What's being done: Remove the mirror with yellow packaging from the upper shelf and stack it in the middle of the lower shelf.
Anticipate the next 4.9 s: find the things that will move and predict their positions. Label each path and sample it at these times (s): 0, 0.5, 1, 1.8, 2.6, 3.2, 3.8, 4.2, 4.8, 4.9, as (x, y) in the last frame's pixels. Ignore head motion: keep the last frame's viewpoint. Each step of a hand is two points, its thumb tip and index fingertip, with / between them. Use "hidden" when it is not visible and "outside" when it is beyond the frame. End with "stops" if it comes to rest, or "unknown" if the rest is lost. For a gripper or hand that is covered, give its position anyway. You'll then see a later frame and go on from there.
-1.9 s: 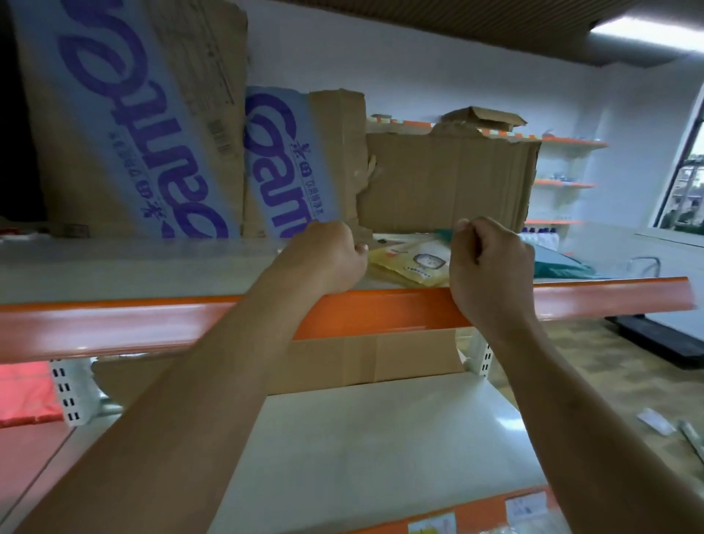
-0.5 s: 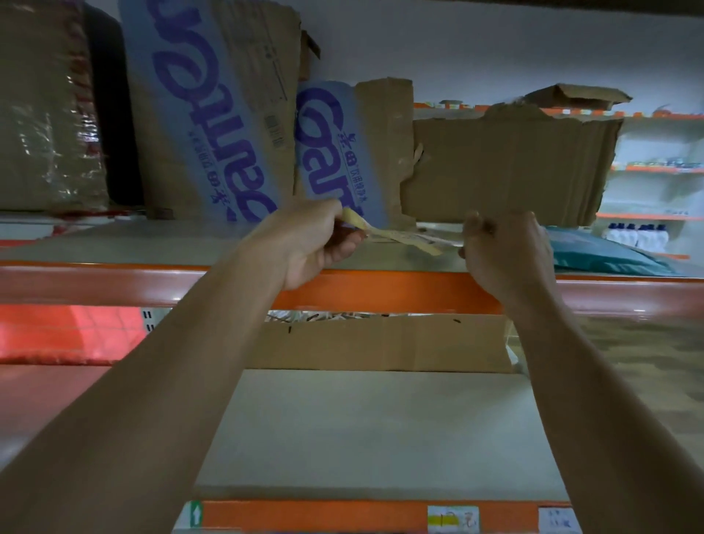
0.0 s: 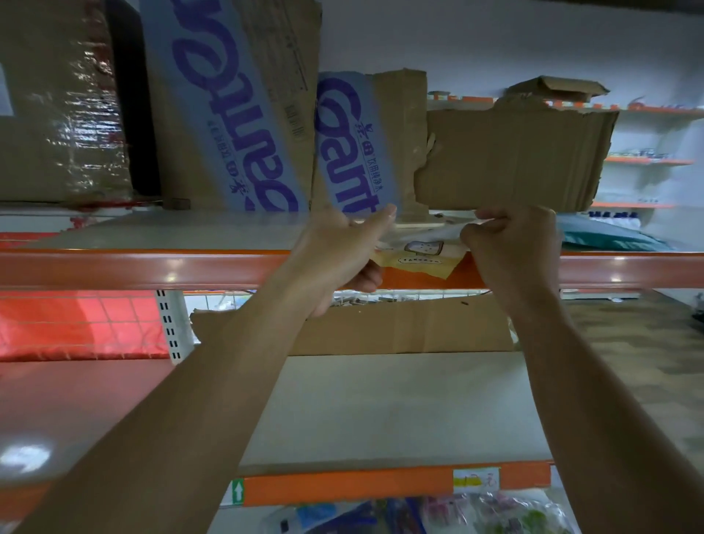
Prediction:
hand mirror in yellow packaging: (420, 244) (363, 288) (348, 371) (309, 531) (75, 528) (53, 456) (7, 417) outside outside outside
left hand: (393, 206)/(383, 227) (302, 286)/(305, 299) (256, 375)/(258, 401) outside outside outside outside outside outside outside
right hand: (470, 224)/(472, 208) (434, 262)/(431, 260) (436, 326)/(414, 353) (401, 453)/(384, 513) (200, 439)/(162, 499) (159, 390)/(134, 432) (113, 361)/(85, 393) (5, 375)/outside outside outside

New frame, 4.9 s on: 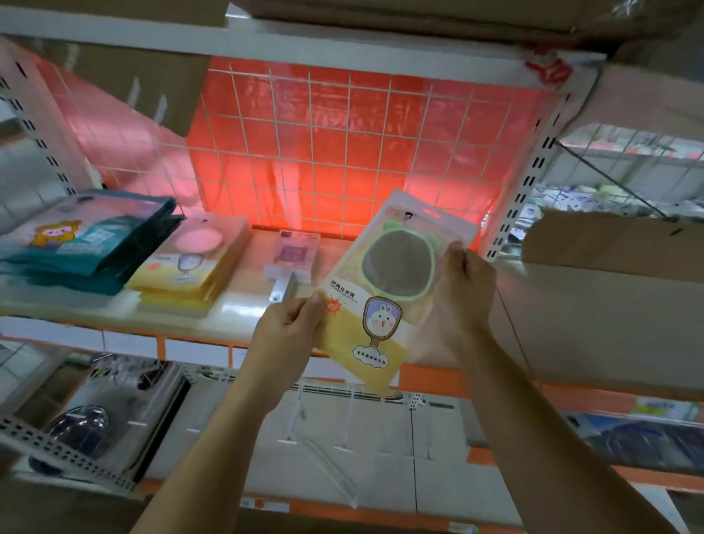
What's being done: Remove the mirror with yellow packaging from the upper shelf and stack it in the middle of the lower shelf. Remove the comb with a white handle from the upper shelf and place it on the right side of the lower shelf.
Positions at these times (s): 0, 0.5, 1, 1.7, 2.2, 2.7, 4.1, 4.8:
hand mirror in yellow packaging: (391, 290) (350, 253) (296, 254) (229, 250) (213, 262) (215, 266) (205, 260) (205, 260)
left hand: (318, 290)/(331, 327) (279, 244)/(274, 279) (210, 241)/(222, 269) (150, 241)/(148, 267) (153, 260)/(151, 268) (144, 265)/(145, 279) (261, 217)/(246, 242) (469, 269)/(434, 294)
right hand: (457, 242)/(453, 277) (406, 207)/(399, 235) (333, 210)/(322, 235) (235, 246)/(233, 249) (223, 243)/(217, 248) (218, 239)/(222, 242) (338, 239)/(328, 269) (563, 300)/(556, 345)

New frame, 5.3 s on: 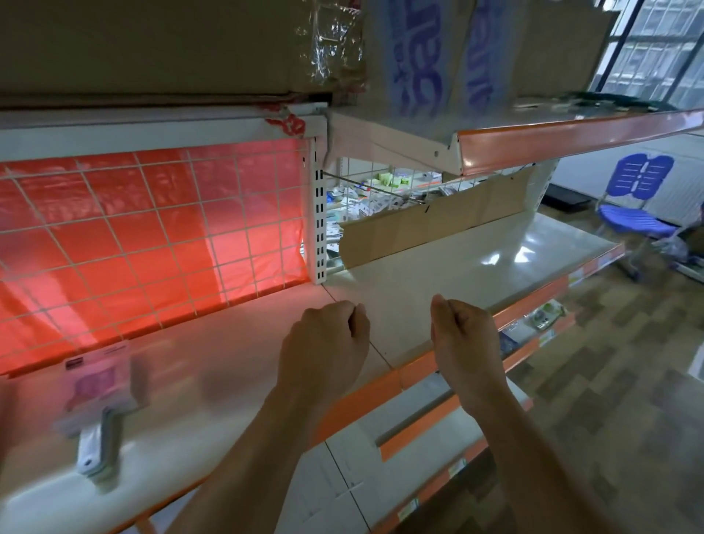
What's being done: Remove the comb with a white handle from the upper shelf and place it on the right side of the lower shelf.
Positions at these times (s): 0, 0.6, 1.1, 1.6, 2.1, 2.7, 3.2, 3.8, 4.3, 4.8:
carded comb with white handle: hidden hidden hidden (536, 106) (536, 106) (536, 106) (536, 106) (536, 106) (537, 106) (561, 88)
left hand: (362, 303)/(344, 340) (359, 228)/(348, 256) (390, 218)/(377, 246) (517, 219)/(509, 249) (633, 161)/(631, 195) (693, 73)/(654, 106) (654, 73)/(631, 98) (576, 85)/(573, 92) (536, 104)/(524, 110) (569, 82)/(561, 94)
right hand: (435, 297)/(440, 340) (434, 233)/(434, 273) (455, 215)/(451, 255) (580, 198)/(572, 238) (655, 161)/(642, 203) (671, 103)/(658, 143) (681, 94)/(676, 127) (672, 58)/(668, 91) (635, 73)/(650, 95) (638, 79)/(644, 101)

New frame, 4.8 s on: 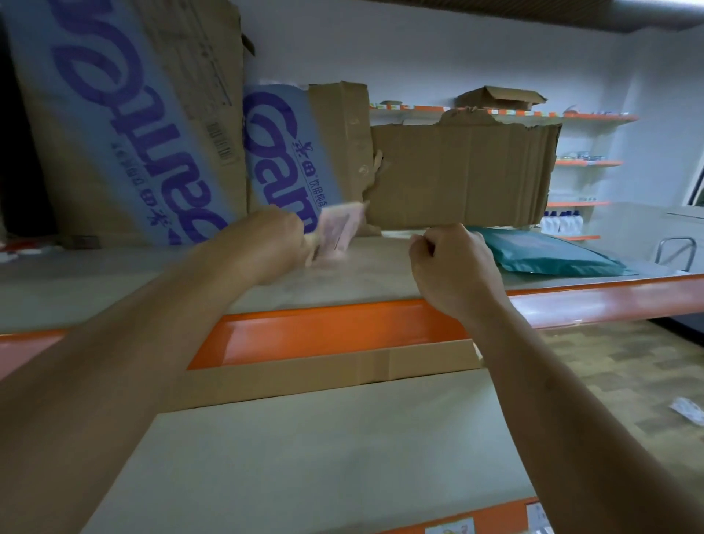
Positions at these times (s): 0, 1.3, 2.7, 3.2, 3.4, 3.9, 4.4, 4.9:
carded comb with white handle: (329, 237) (100, 463) outside outside outside outside outside outside
left hand: (302, 235)/(282, 252) (31, 468)/outside outside outside outside outside outside outside
right hand: (421, 232)/(428, 268) (151, 439)/(124, 485) outside outside outside outside outside outside

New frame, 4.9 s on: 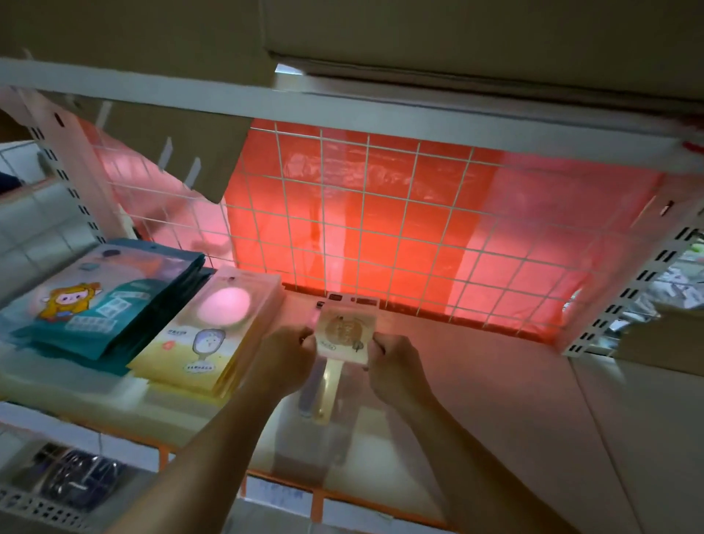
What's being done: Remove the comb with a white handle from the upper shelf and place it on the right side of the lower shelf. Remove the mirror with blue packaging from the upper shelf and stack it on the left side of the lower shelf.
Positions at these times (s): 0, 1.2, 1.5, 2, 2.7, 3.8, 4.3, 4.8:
carded comb with white handle: (339, 350) (324, 350) (329, 361) stops
left hand: (307, 333)/(313, 347) (300, 311)/(298, 331) (355, 293)/(338, 324) (567, 351)/(525, 387) outside unknown
right hand: (373, 342)/(360, 357) (360, 333)/(350, 353) (409, 320)/(394, 343) (647, 397)/(617, 434) outside unknown

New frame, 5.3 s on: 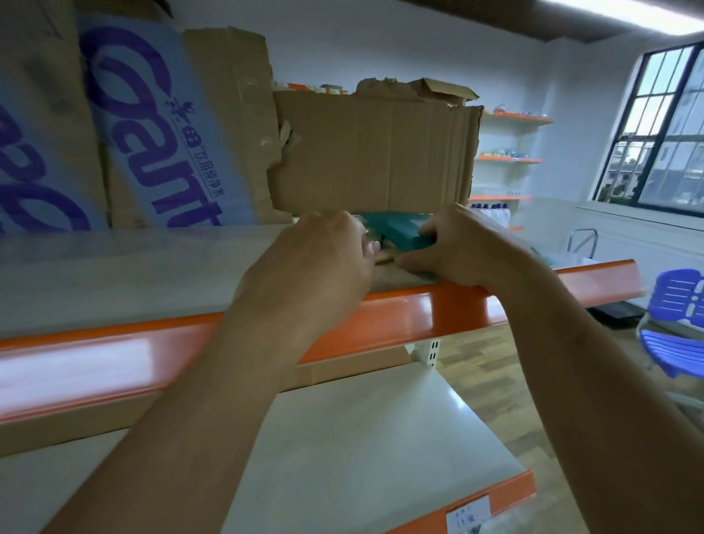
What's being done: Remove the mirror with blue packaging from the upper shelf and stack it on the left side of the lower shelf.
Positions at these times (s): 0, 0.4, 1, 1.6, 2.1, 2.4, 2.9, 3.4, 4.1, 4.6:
round mirror in teal-blue packaging: (412, 230) (411, 202) (361, 152) (334, 172) (332, 251) (299, 307) (171, 431) outside outside outside
left hand: (381, 229)/(359, 264) (361, 234)/(346, 274) (355, 203)/(320, 261) (265, 162)/(294, 192) (206, 217)/(248, 264) (142, 288)/(205, 334) outside outside unknown
right hand: (397, 257)/(430, 263) (443, 197)/(426, 205) (519, 112)/(493, 128) (455, 190)/(451, 180) (445, 236)/(425, 247) (418, 275)/(389, 298) (288, 398)/(251, 465) outside outside outside

